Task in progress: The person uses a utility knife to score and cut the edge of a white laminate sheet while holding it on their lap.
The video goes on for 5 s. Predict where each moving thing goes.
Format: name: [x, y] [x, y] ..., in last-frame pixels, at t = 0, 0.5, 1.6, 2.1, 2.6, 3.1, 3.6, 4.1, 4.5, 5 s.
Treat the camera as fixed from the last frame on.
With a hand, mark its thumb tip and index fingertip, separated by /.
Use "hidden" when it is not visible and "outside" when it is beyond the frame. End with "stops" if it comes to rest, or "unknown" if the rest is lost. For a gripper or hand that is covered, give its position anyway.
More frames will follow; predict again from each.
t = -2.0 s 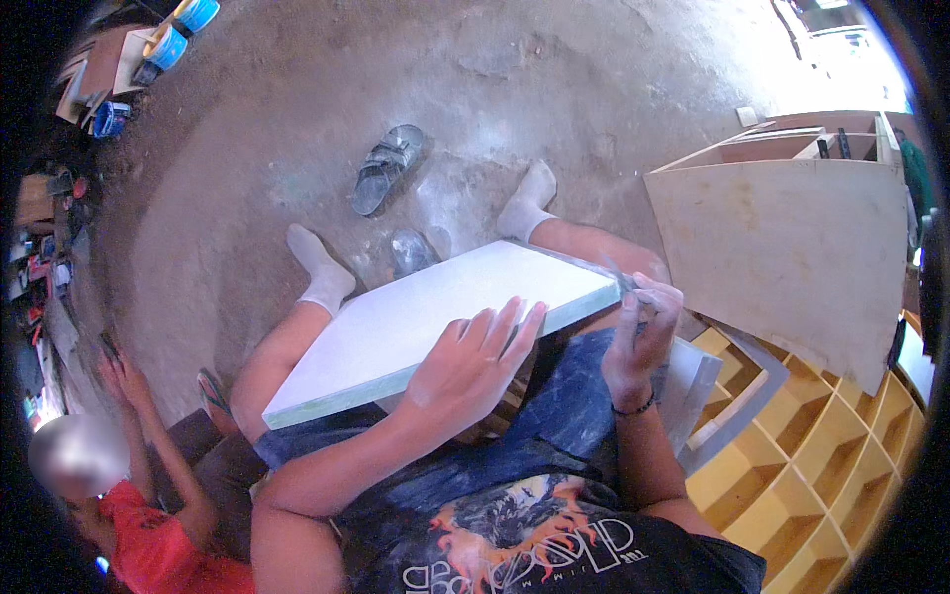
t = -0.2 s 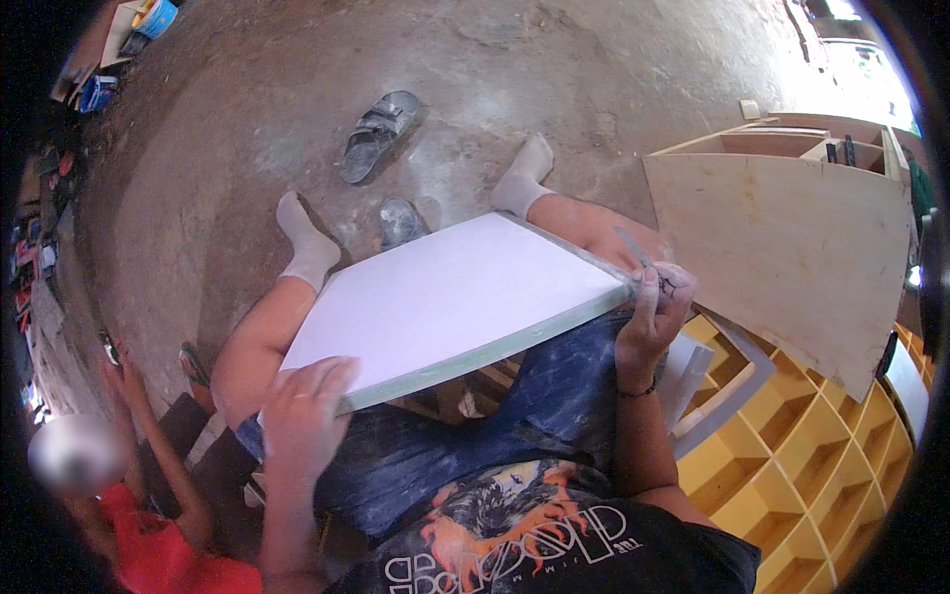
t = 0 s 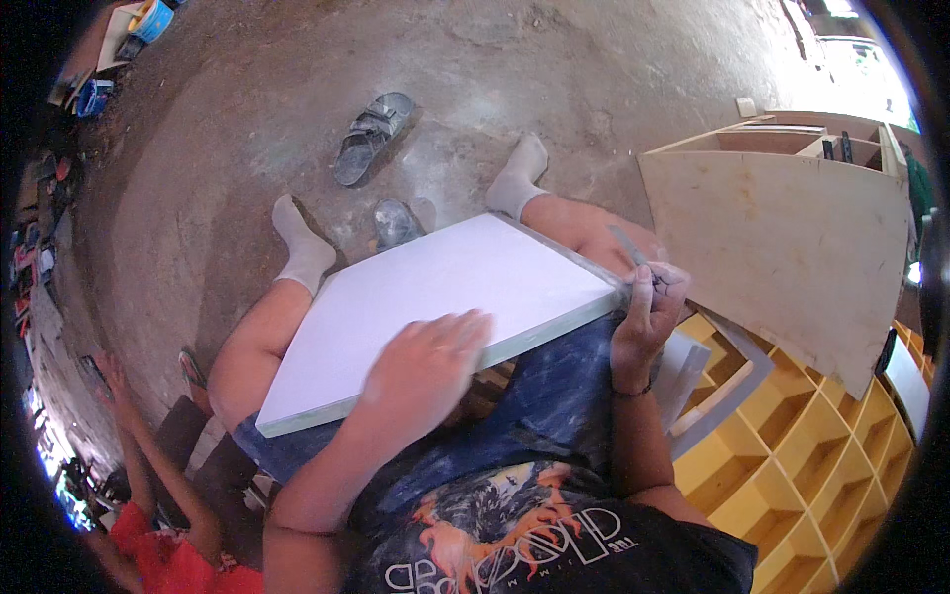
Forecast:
white laminated board with grey edge: [438, 304] [453, 304] [421, 372] [418, 337] outside outside [508, 552] [450, 429] [535, 303] [544, 271]
metal utility knife blade: [635, 255] [636, 259] [640, 250] [630, 139] hidden [810, 508] [721, 409] [627, 360] [624, 356] [609, 374]
left hand: [456, 367]/[478, 320] [577, 324]/[591, 287] [489, 362]/[489, 316] [289, 475]/[227, 426] [197, 587]/[123, 523] outside outside outside/[156, 505] [257, 403]/[207, 302] [299, 303]/[271, 291]
right hand: [643, 271]/[642, 270] [647, 273]/[648, 273] [645, 249]/[644, 250] [652, 144]/[650, 143] unknown

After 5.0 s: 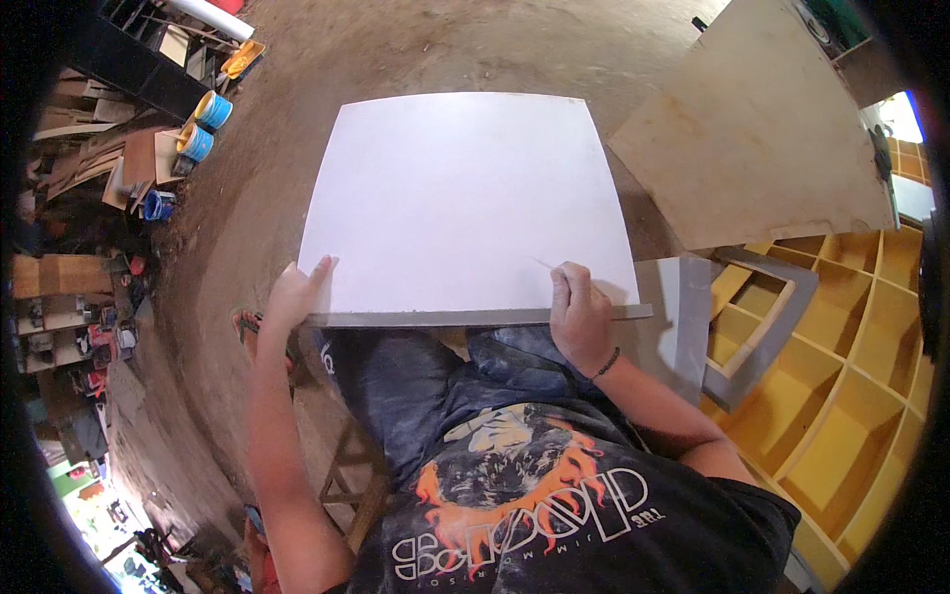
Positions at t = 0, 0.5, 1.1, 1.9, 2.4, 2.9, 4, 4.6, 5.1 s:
white laminated board with grey edge: [468, 205] [456, 249] [435, 286] [418, 277] [418, 274] [414, 276] [416, 259] stops
metal utility knife blade: [549, 267] [635, 231] [572, 277] [559, 282] [560, 282] [562, 282] [561, 281] [549, 300] [540, 298]
left hand: [327, 269]/[315, 279] [302, 333]/[287, 340] [292, 390]/[287, 392] [483, 403]/[456, 310] [533, 376]/[508, 275] [514, 277]/[466, 210] [291, 350]/[253, 332] [377, 412]/[385, 406] [436, 365]/[445, 357]
right hand: [557, 276]/[564, 267] [644, 235]/[649, 235] [578, 285]/[587, 277] [575, 289]/[581, 284] [575, 290]/[581, 284] [574, 292]/[581, 288] [574, 294]/[578, 288] [563, 311]/[564, 303] [552, 308]/[554, 300]

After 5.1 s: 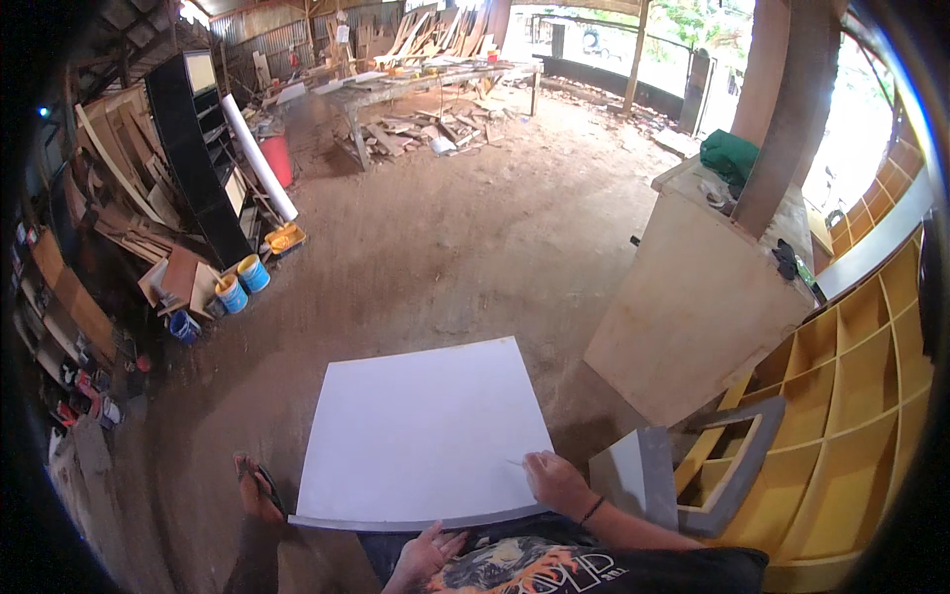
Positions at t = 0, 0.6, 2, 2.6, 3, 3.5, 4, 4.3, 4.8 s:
white laminated board with grey edge: [423, 435] [431, 422] [406, 442] [425, 453] [422, 468] [435, 468] [436, 458] [426, 455] [423, 458]
metal utility knife blade: [520, 465] [486, 474] hidden [550, 450] [520, 456] [515, 469] [535, 472] [537, 463] [519, 444]
left hand: [434, 520]/[442, 518] [435, 498]/[425, 495] [339, 484]/[349, 488] [334, 478]/[317, 484] [335, 503]/[320, 506] [427, 511]/[404, 464] [526, 471]/[523, 447] [517, 471]/[522, 451] [496, 439]/[499, 422]
right hand: [529, 472]/[530, 465] [498, 473]/[503, 469] [537, 396]/[545, 375] [561, 455]/[568, 454] [534, 447]/[536, 450] [530, 461]/[535, 464] [554, 462]/[552, 465] [557, 456]/[556, 458] [533, 436]/[531, 437]

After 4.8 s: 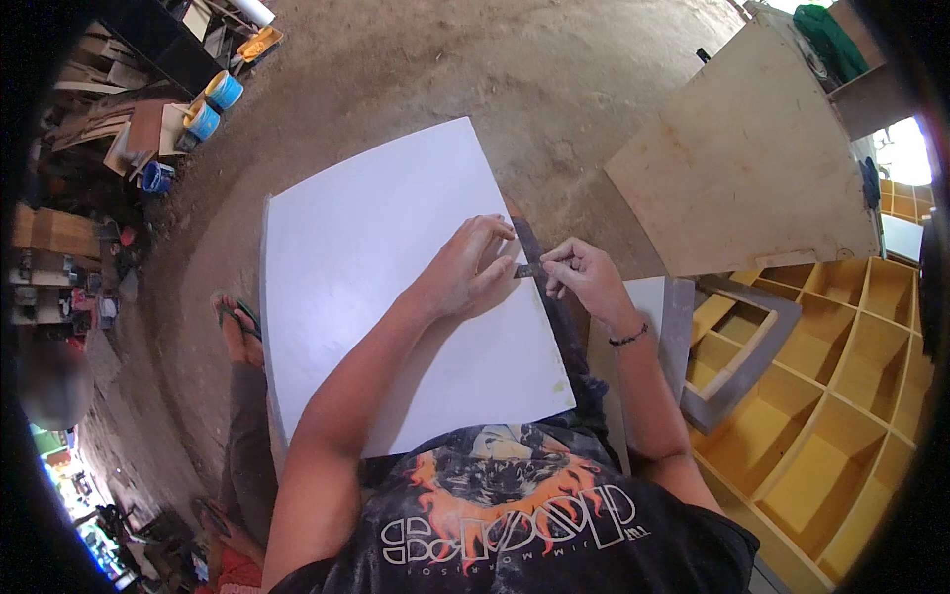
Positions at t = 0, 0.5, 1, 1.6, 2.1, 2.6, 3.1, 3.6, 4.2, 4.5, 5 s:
metal utility knife blade: [530, 270] [524, 259] [531, 285] [535, 290] [530, 270] [531, 274] [534, 283] [530, 259] [535, 275] [539, 285] [542, 288]
left hand: [502, 261]/[508, 237] [508, 256]/[507, 238] [522, 281]/[512, 254] [526, 294]/[506, 284] [515, 276]/[500, 269] [514, 280]/[505, 278] [520, 281]/[507, 275] [521, 270]/[512, 259] [504, 255]/[489, 220] [504, 255]/[490, 219] unknown
right hand: [550, 262]/[547, 262] [537, 259]/[539, 261] [541, 273]/[543, 275] [545, 280]/[545, 283] [539, 269]/[543, 272] [538, 272]/[539, 274] [541, 273]/[546, 275] [539, 270]/[540, 262] [546, 271]/[547, 268] stops

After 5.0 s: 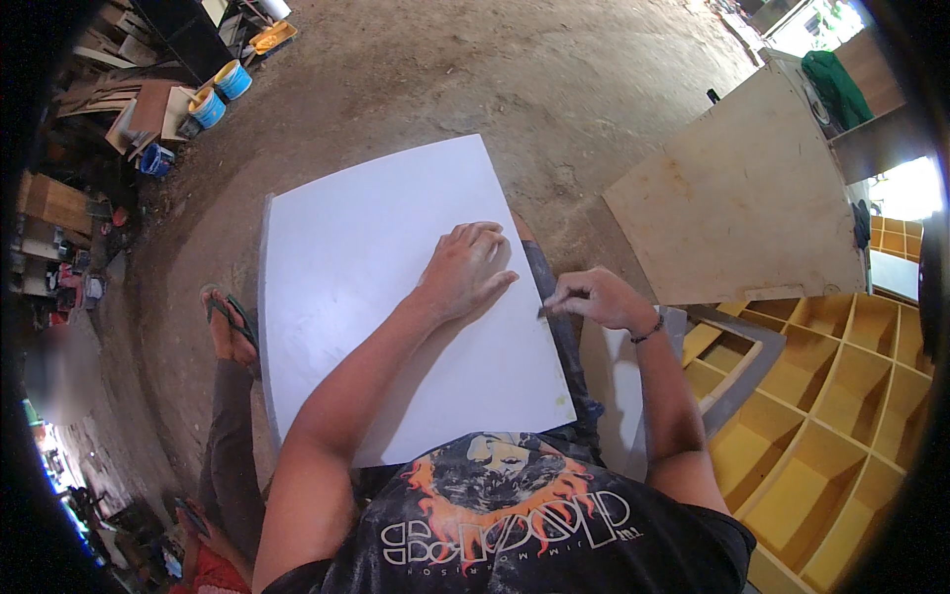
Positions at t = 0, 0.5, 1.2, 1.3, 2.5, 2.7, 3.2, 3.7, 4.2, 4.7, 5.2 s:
white laminated board with grey edge: [405, 297] [405, 296] [402, 290] [401, 288] [387, 290] stops
metal utility knife blade: [546, 310] [547, 313] [543, 320] [542, 312] [521, 341] [520, 337] [520, 330] [524, 311] [521, 312] [520, 312] [522, 333]
right hand: [557, 298]/[556, 294] [557, 301]/[557, 296] [547, 314]/[546, 308] [547, 310]/[547, 305] [528, 331]/[526, 322] [529, 340]/[524, 334] [531, 341]/[527, 335] [533, 324]/[531, 318] [531, 324]/[526, 319] [530, 321]/[526, 315] [534, 335]/[532, 330]

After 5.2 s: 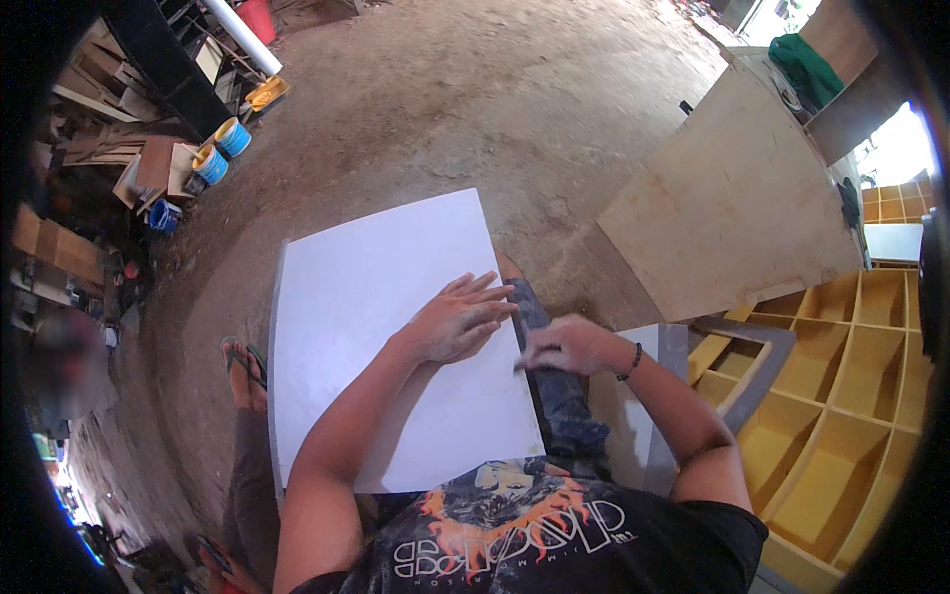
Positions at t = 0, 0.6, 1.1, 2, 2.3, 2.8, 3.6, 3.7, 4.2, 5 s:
white laminated board with grey edge: [396, 337] [396, 336] [396, 339] [397, 336] [388, 339] [335, 365] [361, 344] [379, 342] [397, 347] [393, 351]
metal utility knife blade: [521, 365] [523, 370] [525, 373] [499, 368] [466, 378] [463, 380] [458, 382] stops
left hand: [494, 326]/[513, 309] [493, 326]/[512, 309] [494, 326]/[512, 310] [495, 311]/[502, 279] [501, 300]/[501, 272] [668, 232]/[675, 211] [693, 268]/[683, 230] [630, 282]/[623, 248] [242, 277]/[238, 263] [234, 367]/[249, 352]
right hand: [532, 367]/[530, 362] [533, 367]/[533, 362] [535, 366]/[534, 361] [507, 375]/[503, 366] [469, 386]/[471, 377] [475, 376]/[481, 373] [467, 387]/[474, 380] [464, 386]/[468, 379] [456, 389]/[460, 383] [453, 389]/[459, 382]

